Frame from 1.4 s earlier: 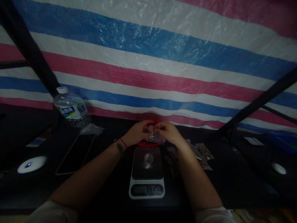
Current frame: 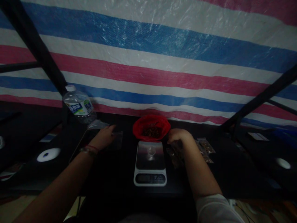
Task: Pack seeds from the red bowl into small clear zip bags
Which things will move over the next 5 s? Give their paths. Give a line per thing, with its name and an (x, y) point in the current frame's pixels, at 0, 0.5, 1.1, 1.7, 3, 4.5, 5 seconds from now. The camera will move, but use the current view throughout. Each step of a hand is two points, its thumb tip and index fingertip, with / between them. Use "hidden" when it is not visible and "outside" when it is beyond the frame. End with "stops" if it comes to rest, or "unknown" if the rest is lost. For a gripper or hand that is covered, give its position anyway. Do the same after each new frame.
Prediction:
small clear zip bag: (116, 140) (114, 134) stops
small clear zip bag of seeds: (175, 147) (180, 153) (155, 126) (158, 125) (155, 127) (156, 121) (155, 125)
left hand: (116, 135)/(118, 128) (129, 161)/(129, 159) (142, 132)/(145, 133) (158, 127)/(156, 132) (159, 126)/(156, 131) (149, 118)/(153, 114) (149, 121)/(151, 122)
right hand: (170, 146)/(172, 144) (181, 148)/(179, 149) (161, 120)/(160, 120) (156, 123)/(158, 128) (155, 130)/(154, 133) (160, 126)/(158, 122) (159, 126)/(158, 122)

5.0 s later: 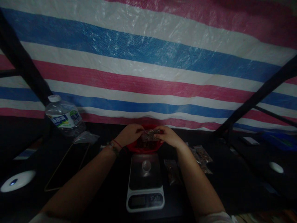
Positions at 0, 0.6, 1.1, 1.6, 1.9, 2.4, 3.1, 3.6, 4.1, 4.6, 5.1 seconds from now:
small clear zip bag of seeds: (150, 136) (150, 134) (150, 133) (150, 133) (150, 131) (149, 133) (150, 133) (152, 128) (130, 128) (101, 152) hidden
left hand: (143, 131)/(145, 132) (141, 131)/(143, 132) (141, 131)/(141, 132) (141, 133)/(142, 134) (142, 134)/(142, 135) (142, 135)/(142, 135) (144, 137)/(144, 135) (145, 134)/(145, 134) (125, 119)/(125, 119) (108, 144)/(109, 139) (118, 151)/(119, 141)
right hand: (154, 136)/(153, 132) (158, 136)/(155, 134) (158, 133)/(158, 134) (159, 131)/(157, 132) (158, 129)/(157, 130) (156, 129)/(154, 130) (155, 129)/(153, 129) (160, 123)/(161, 124) (151, 134)/(149, 129) (149, 139)/(147, 137) (169, 160)/(167, 160)

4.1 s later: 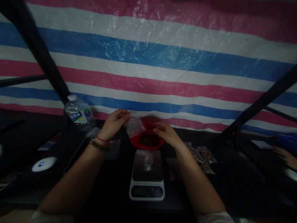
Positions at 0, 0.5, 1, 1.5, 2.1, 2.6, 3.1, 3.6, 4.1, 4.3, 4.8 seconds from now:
small clear zip bag of seeds: (134, 125) (108, 146) hidden hidden hidden hidden hidden hidden hidden hidden hidden
small clear zip bag of seeds: (174, 168) (174, 168) (174, 168) (174, 168) (173, 163) (154, 125) (149, 130) (151, 134) stops
left hand: (130, 115)/(130, 116) (114, 139)/(115, 135) (124, 146)/(124, 137) (123, 146)/(123, 134) (152, 128)/(154, 127) (155, 135)/(155, 137) (154, 139)/(150, 140) (154, 136)/(153, 142) (153, 131)/(152, 138) (151, 133)/(151, 138) (148, 132)/(147, 136)
right hand: (153, 130)/(152, 126) (152, 135)/(149, 133) (171, 156)/(169, 156) (171, 159)/(168, 154) (178, 155)/(177, 156) (158, 126)/(158, 127) (146, 133)/(149, 135) (148, 134)/(151, 138) (149, 137)/(151, 139) (151, 136)/(151, 140) (154, 132)/(155, 137)

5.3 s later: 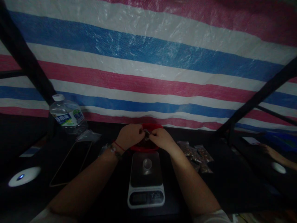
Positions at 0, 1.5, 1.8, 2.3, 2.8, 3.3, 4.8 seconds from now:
small clear zip bag of seeds: (147, 136) (154, 130) (157, 131) (156, 132) (153, 132) (151, 133) hidden
left hand: (144, 131)/(140, 133) (145, 128)/(146, 128) (147, 132)/(150, 126) (145, 133)/(151, 131) stops
right hand: (150, 136)/(153, 143) (158, 136)/(158, 133) (158, 135)/(158, 134) (160, 133)/(160, 132) (157, 127)/(156, 130) (154, 128)/(152, 129) (156, 126)/(155, 128)

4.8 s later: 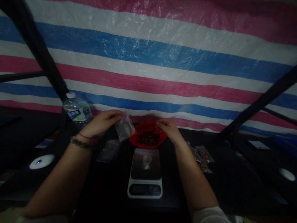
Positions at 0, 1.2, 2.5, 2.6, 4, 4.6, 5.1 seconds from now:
small clear zip bag of seeds: hidden (110, 151) (109, 145) stops
small clear zip bag of seeds: hidden hidden (184, 159) (184, 158) (149, 137) (150, 136) (150, 134)
right hand: (156, 123)/(155, 125) (159, 124)/(158, 126) (187, 167)/(183, 158) (188, 170)/(182, 159) (147, 139)/(151, 140) (151, 136)/(150, 140) (154, 132)/(157, 138)

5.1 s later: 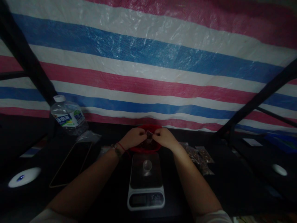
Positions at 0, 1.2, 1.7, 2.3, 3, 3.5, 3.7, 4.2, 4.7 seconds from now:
small clear zip bag of seeds: (149, 138) (152, 134) (154, 133) (153, 133) (151, 134) stops
left hand: (146, 136)/(144, 140) (146, 133)/(146, 134) (148, 135)/(150, 133) (149, 137)/(151, 133) (145, 135)/(148, 130) (144, 132)/(147, 130) (144, 131)/(147, 129) (147, 138)/(152, 133) (143, 133)/(145, 134)
right hand: (153, 135)/(156, 141) (156, 141)/(153, 139) (158, 136)/(155, 131) (159, 134)/(157, 132) (155, 132)/(153, 130) (156, 128)/(153, 127) (156, 129)/(153, 128) (157, 130)/(151, 129) (157, 131)/(154, 131)

